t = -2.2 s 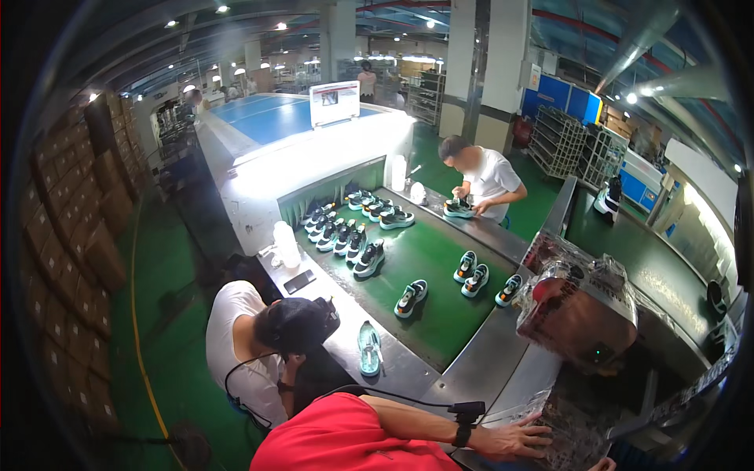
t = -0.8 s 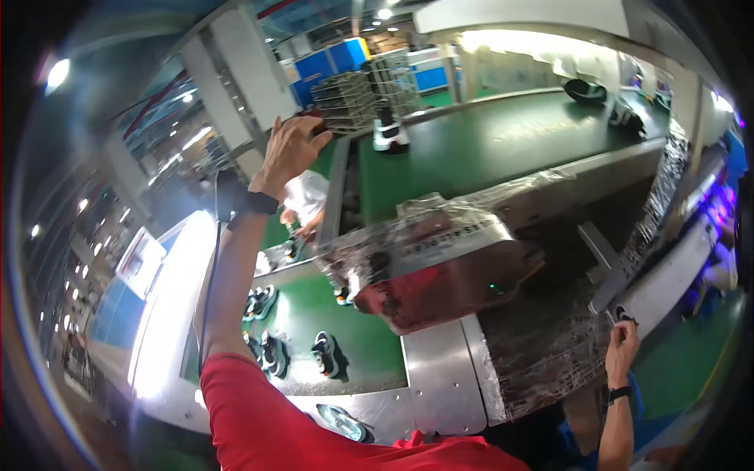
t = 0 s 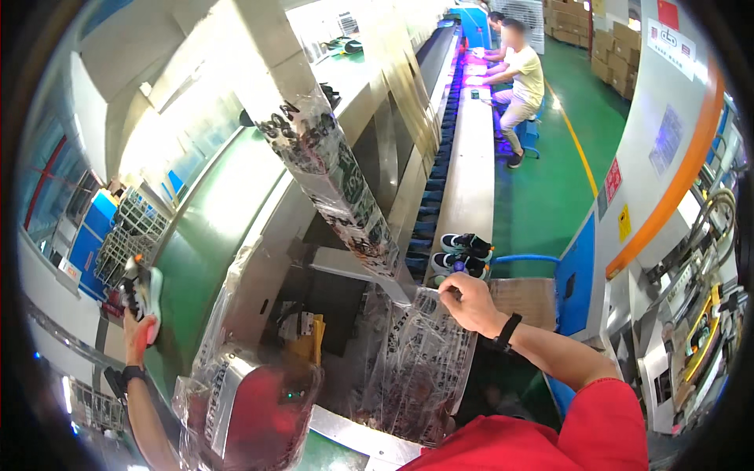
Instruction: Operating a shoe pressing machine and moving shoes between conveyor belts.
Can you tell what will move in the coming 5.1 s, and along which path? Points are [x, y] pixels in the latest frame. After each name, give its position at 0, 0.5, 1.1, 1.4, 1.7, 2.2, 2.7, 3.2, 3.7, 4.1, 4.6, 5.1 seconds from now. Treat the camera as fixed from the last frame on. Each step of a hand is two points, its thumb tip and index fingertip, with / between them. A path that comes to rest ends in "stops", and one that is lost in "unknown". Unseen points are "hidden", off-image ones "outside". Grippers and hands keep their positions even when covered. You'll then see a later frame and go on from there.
black and mint sneaker: [141, 297] [155, 294] [428, 359] [424, 371] [405, 366] [425, 376] [681, 405] hidden hidden [693, 337] [703, 340] hidden
black and mint sneaker: hidden hidden hidden hidden hidden hidden hidden [707, 336] [714, 356] [662, 372] [616, 422] outside
left hand: [148, 312]/[132, 300] [177, 344]/[139, 317] [416, 384]/[390, 346] [422, 381]/[382, 361] [413, 384]/[366, 367] [418, 399]/[390, 381] [661, 413]/[664, 386] [692, 348]/[691, 317] [693, 364]/[690, 361] [625, 404]/[620, 383] [592, 436]/[579, 426] outside
right hand: [444, 294]/[446, 290] [434, 295]/[435, 291] [437, 298]/[426, 286] [442, 369]/[409, 340] [427, 357]/[404, 328] [450, 382]/[465, 344] [668, 422]/[685, 397] unknown

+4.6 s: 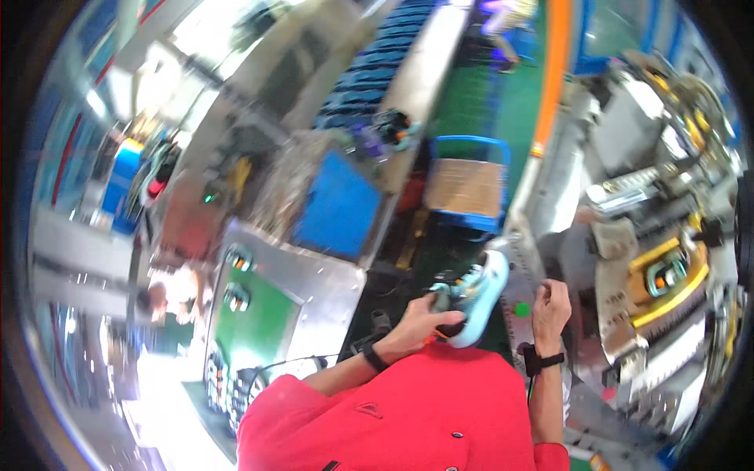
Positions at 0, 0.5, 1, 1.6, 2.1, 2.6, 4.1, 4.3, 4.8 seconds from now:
black and mint sneaker: [471, 299] [349, 322] [275, 294] [235, 280] stops
black and mint sneaker: [159, 174] [159, 174] [159, 174] [164, 173] [157, 148] [417, 242] [675, 297] [666, 274] [669, 279]
black and mint sneaker: hidden hidden hidden hidden hidden hidden [597, 284] [513, 216] [456, 278]
left hand: [458, 316]/[455, 301] [366, 326]/[367, 324] [284, 295]/[285, 301] [278, 274]/[283, 274] [269, 256]/[299, 241] [385, 251]/[428, 232] [581, 281]/[585, 270] [490, 231]/[496, 216] [444, 294]/[448, 288]
right hand: [550, 288]/[551, 284] [534, 257]/[536, 253] [204, 130]/[185, 133] [165, 174]/[154, 179] [117, 136]/[125, 111] [475, 262]/[510, 221] [684, 296]/[689, 305] [672, 270]/[680, 276] [542, 292]/[546, 286]

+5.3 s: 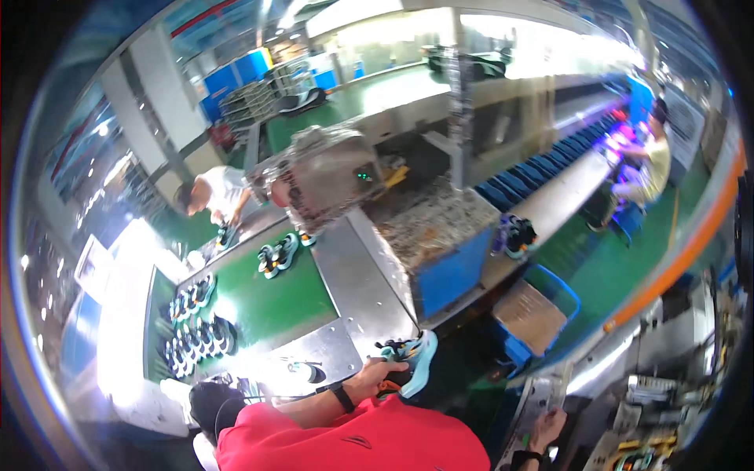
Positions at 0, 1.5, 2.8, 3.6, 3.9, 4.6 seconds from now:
black and mint sneaker: [408, 360] [269, 293] hidden hidden hidden hidden
black and mint sneaker: [302, 101] [319, 95] outside hidden [628, 470] [634, 463]
black and mint sneaker: hidden hidden hidden [631, 466] [627, 428] [528, 384]
left hand: [407, 365]/[406, 366] [298, 303]/[277, 298] outside/[598, 470] [622, 470]/[621, 468] [589, 425]/[593, 418] [489, 398]/[496, 390]
right hand: [549, 413]/[554, 409] [328, 96]/[331, 83] outside unknown

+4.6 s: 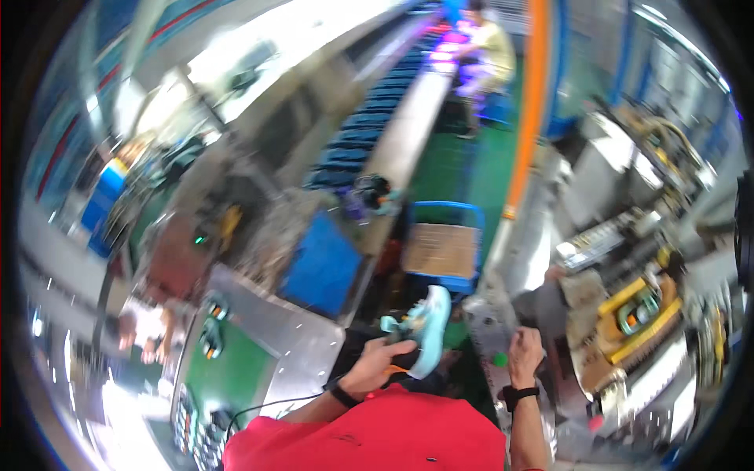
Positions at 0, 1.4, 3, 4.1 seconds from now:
black and mint sneaker: [421, 331] [236, 391] hidden hidden
black and mint sneaker: hidden [171, 180] [602, 404] [639, 312]
black and mint sneaker: hidden hidden [663, 379] [578, 297]
left hand: [411, 357]/[414, 345] [261, 397]/[249, 405] [610, 362]/[605, 355] [522, 314]/[527, 298]
right hand: [522, 336]/[524, 332] [182, 174]/[159, 167] [590, 425]/[612, 411] [650, 305]/[659, 313]

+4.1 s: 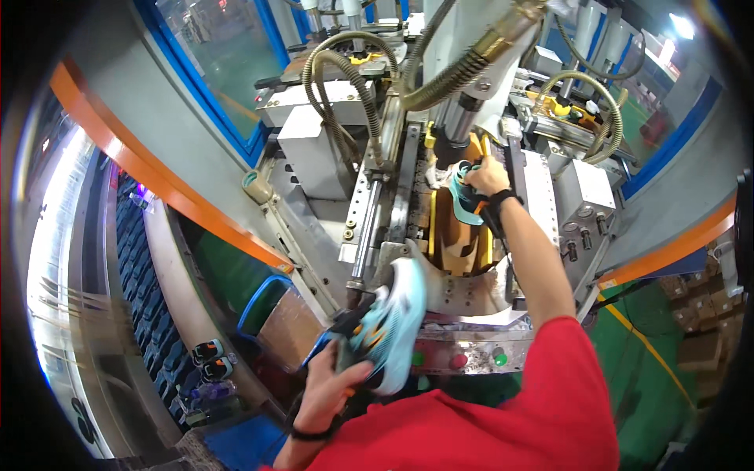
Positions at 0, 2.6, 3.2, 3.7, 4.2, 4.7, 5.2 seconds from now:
black and mint sneaker: [383, 327] outside outside outside stops
left hand: [368, 366]/[360, 341] outside outside outside outside outside outside
right hand: [470, 177]/[486, 168] [252, 157]/[245, 135] unknown

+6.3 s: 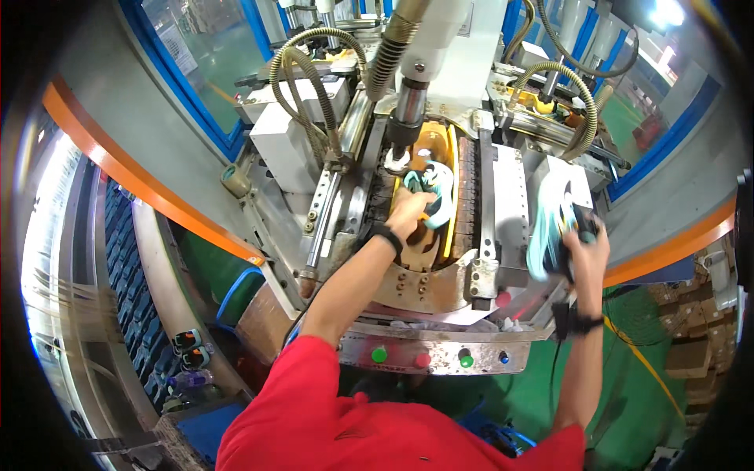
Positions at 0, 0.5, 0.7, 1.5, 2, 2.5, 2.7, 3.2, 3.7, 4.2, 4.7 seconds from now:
black and mint sneaker: [432, 194] [274, 333] [250, 371] [299, 419] outside outside outside outside hidden hidden hidden
black and mint sneaker: [558, 227] [433, 182] [424, 186] [427, 196] [427, 196] hidden hidden hidden hidden hidden hidden
black and mint sneaker: hidden hidden hidden hidden hidden hidden hidden hidden hidden outside [441, 330]
left hand: [432, 195]/[427, 192] [280, 376]/[270, 352] [261, 402]/[255, 388] [302, 435]/[298, 427] [320, 461]/[318, 455] outside outside outside outside outside [414, 346]/[400, 298]
right hand: [569, 234]/[581, 218] [430, 168]/[447, 159] [420, 175]/[435, 158] [358, 340]/[354, 329] [362, 320]/[356, 310] unknown

